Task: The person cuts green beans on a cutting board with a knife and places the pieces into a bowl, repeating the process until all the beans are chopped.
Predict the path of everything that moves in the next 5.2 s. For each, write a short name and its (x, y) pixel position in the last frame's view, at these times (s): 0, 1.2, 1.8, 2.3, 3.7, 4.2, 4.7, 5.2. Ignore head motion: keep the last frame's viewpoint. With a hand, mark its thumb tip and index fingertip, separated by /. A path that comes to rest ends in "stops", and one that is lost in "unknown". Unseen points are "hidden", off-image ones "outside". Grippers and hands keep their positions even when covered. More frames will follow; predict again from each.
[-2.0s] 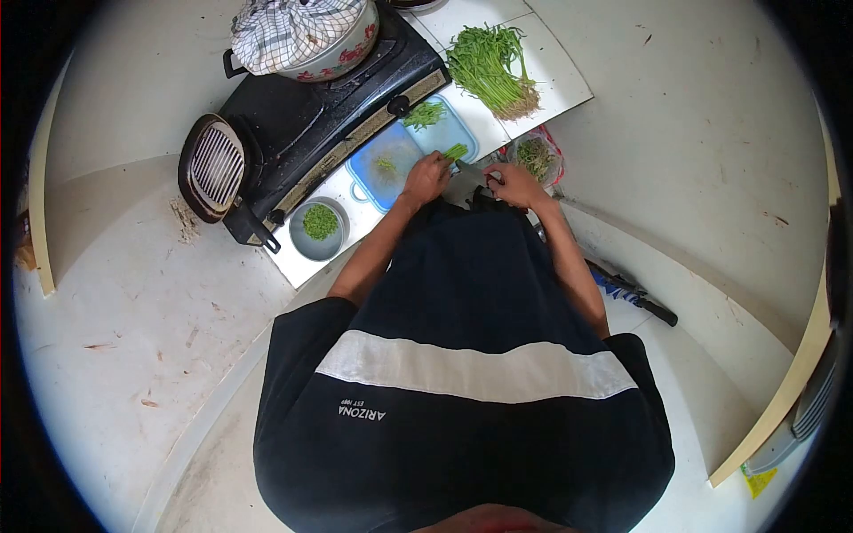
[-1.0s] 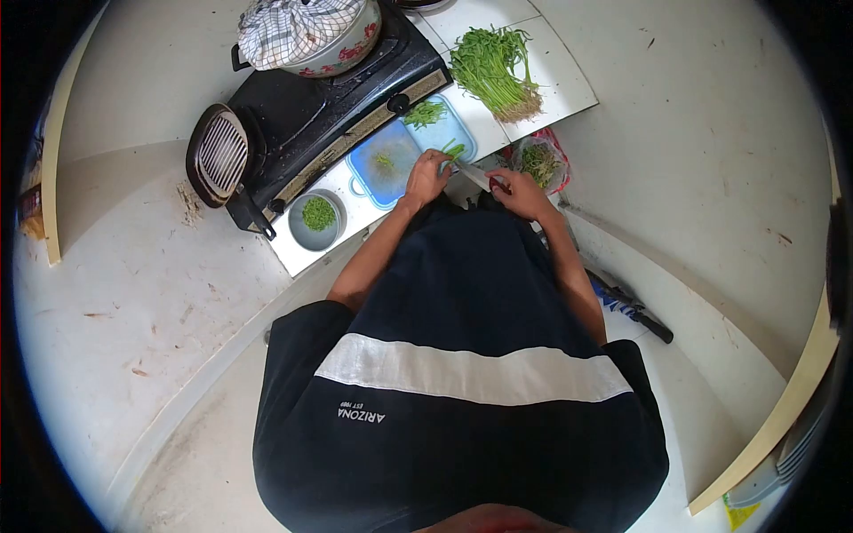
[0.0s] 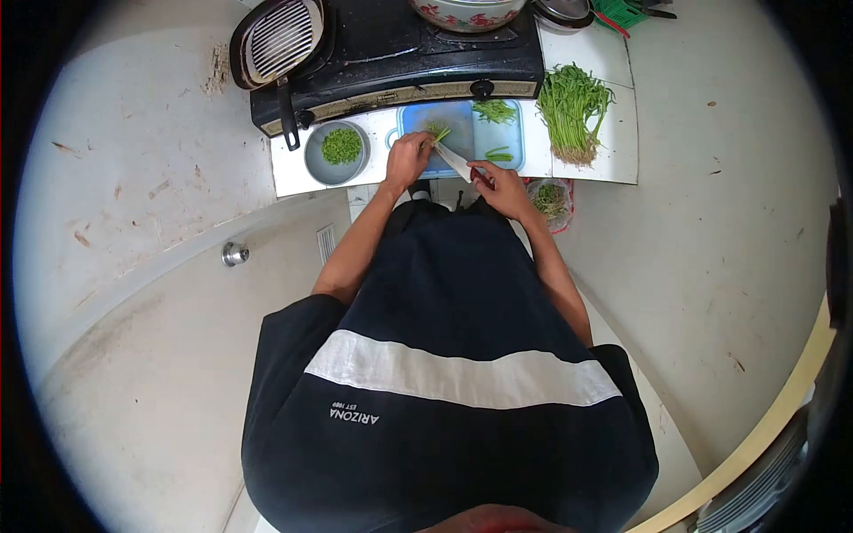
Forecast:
kitchen knife with dark red handle: (461, 165) (454, 146) (448, 135) (445, 131) (455, 152) (454, 152) (444, 150) (438, 149)
small bunch of green stalks: (437, 137) (409, 143) (410, 156) (415, 157) (426, 148) stops
left hand: (430, 144)/(431, 136) (402, 154)/(404, 146) (409, 167)/(406, 159) (412, 169)/(411, 162) (426, 151)/(422, 145) stops
right hand: (476, 182)/(469, 162) (479, 154)/(469, 142) (472, 141)/(462, 130) (468, 141)/(458, 130) (470, 163)/(465, 149) (467, 168)/(462, 154) (458, 169)/(463, 163) (452, 166)/(458, 161)

